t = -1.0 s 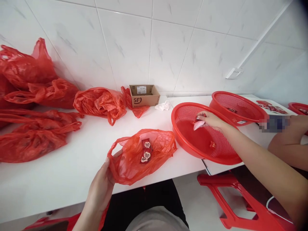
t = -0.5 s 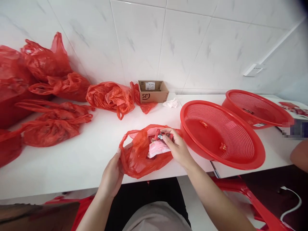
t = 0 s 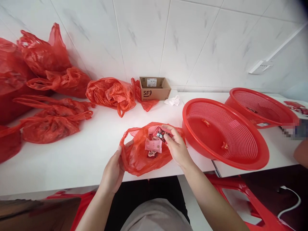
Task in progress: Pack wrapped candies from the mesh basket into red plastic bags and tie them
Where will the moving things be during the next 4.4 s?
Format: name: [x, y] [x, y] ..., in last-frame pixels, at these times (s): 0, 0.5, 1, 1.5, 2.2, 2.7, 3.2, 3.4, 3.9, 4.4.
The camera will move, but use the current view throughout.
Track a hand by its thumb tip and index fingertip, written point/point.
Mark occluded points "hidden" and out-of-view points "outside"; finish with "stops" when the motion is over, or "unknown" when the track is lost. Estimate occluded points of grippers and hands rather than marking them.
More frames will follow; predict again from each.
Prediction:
red plastic bag: [144, 150] [146, 150] [147, 150] [151, 150] [149, 152] [149, 153] [149, 153] stops
small orange-red wrapped candies: [225, 146] [225, 146] [225, 146] [225, 146] [222, 132] [209, 119] [168, 142] [156, 141] [155, 151] [155, 151]
left hand: [122, 145]/[132, 141] [122, 145]/[132, 141] [122, 145]/[133, 142] [124, 143]/[134, 140] [123, 147]/[129, 143] [119, 148]/[127, 143] [119, 148]/[129, 144] [117, 149]/[128, 145] [116, 149]/[126, 145] [117, 144]/[126, 142]
right hand: [164, 133]/[162, 126] [162, 138]/[158, 131] [161, 140]/[155, 137] [184, 131]/[177, 126] [218, 130]/[215, 129] [204, 119]/[204, 121] [168, 131]/[165, 138] [161, 132]/[155, 134] [181, 133]/[173, 127] [203, 173]/[190, 162]

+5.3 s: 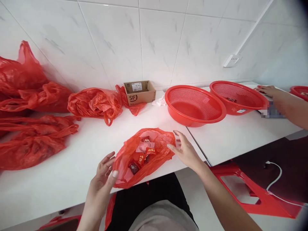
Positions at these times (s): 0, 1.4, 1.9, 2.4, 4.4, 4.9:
red plastic bag: [143, 157] [134, 173] [134, 150] [145, 168] [133, 166] [126, 157]
pink and dark red wrapped candies: [143, 147] hidden hidden [151, 160] hidden hidden
right hand: [171, 146]/[173, 132] [181, 146]/[175, 136] [185, 109]/[179, 100] [186, 150]/[171, 132] [184, 93]/[177, 89] [120, 112]/[105, 99]

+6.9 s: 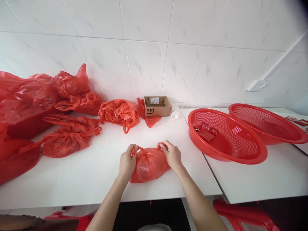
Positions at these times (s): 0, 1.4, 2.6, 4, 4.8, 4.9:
red plastic bag: [148, 164] [149, 147] [121, 152] [70, 133] [68, 129] [68, 129]
left hand: [136, 147]/[139, 152] [131, 141]/[132, 145] [126, 148]/[121, 154] [88, 143]/[75, 135] [118, 101]/[116, 101] [123, 111]/[120, 108]
right hand: [161, 144]/[161, 148] [162, 145]/[171, 150] [175, 149]/[176, 150] [171, 152]/[172, 155] stops

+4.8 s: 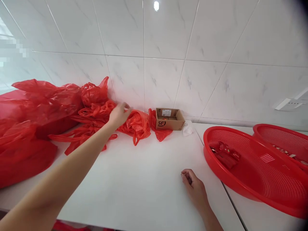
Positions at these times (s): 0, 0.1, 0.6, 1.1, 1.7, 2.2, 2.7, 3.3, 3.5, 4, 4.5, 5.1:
red plastic bag: hidden hidden [134, 130] [129, 144] [172, 183] [166, 192] [153, 178] [172, 177] [170, 184] [159, 176] [155, 178] [162, 199]
left hand: [132, 113]/[130, 111] [136, 122]/[133, 119] [136, 124]/[135, 121] [113, 138]/[118, 135] [127, 165]/[119, 176] [139, 166]/[140, 168] [114, 166]/[108, 159] [160, 179]/[164, 185] [159, 176]/[161, 180] [126, 168]/[125, 169] [157, 176]/[147, 156] [145, 171]/[148, 171]
right hand: [183, 175]/[182, 178] [182, 175]/[182, 178] [183, 175]/[182, 178] [180, 174]/[178, 174] [185, 172]/[186, 171] unknown

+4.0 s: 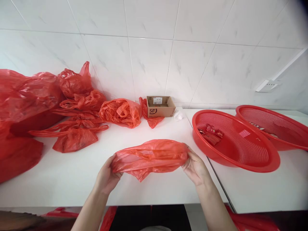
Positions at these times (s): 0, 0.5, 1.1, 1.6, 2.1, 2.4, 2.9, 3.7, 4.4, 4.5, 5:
red plastic bag: [151, 158] [147, 159] [154, 175] [158, 168] [155, 167] [155, 176] [156, 170] [157, 168] stops
red and yellow candy packet: [211, 139] [211, 139] [211, 139] [211, 139] [211, 139] [211, 147] [217, 137] [158, 168] stops
red and white wrapped candy: hidden hidden hidden hidden hidden hidden hidden [204, 137] [203, 137] [203, 141] [207, 129]
left hand: [119, 155]/[118, 156] [149, 157]/[138, 141] [138, 155]/[140, 155] [133, 171]/[134, 164] [134, 165]/[131, 153] [130, 167]/[131, 157] [132, 164]/[133, 154] unknown
right hand: [184, 148]/[183, 145] [159, 153]/[159, 146] [162, 163]/[153, 158] [192, 165]/[183, 157] [211, 150]/[207, 144] [211, 152]/[210, 141] [224, 135]/[213, 130] [160, 169]/[156, 152] [204, 139]/[201, 135] [202, 143]/[199, 138] [205, 129]/[203, 128]

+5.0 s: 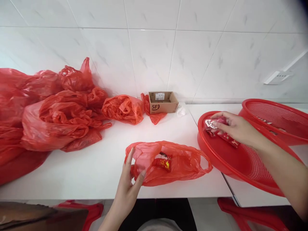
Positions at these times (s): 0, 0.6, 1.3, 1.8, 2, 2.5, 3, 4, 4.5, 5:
red plastic bag: [164, 163] [164, 161] [162, 160] [164, 162] [163, 163] [161, 162] [162, 160] [164, 162] [159, 168] [160, 183]
red and white wrapped candy: [212, 124] [172, 156] [172, 156] [172, 156] [172, 156] [172, 156] [172, 156] [172, 156] [172, 156] hidden
bunch of red wrapped candies: [219, 134] [219, 134] [219, 133] [218, 149] [216, 143] [180, 156] [181, 153] [175, 170] [175, 170] [163, 169]
small red wrapped candy: [234, 143] [234, 143] [234, 143] [234, 143] [234, 143] [234, 143] [234, 143] [215, 136] [160, 174] hidden
left hand: [143, 168]/[132, 149] [146, 166]/[136, 147] [146, 165]/[134, 146] [144, 168]/[131, 149] [143, 169]/[131, 150] [146, 167]/[134, 149] [146, 167]/[134, 148] [148, 167]/[136, 149] [136, 170]/[128, 151] [115, 152]/[116, 152]
right hand: [210, 124]/[208, 123] [202, 125]/[198, 123] [213, 127]/[212, 131] [210, 152]/[209, 148] [211, 145]/[210, 142] [177, 158]/[171, 153] [186, 149]/[175, 139] [216, 134]/[214, 131] [193, 168]/[181, 157] [214, 135]/[206, 128]

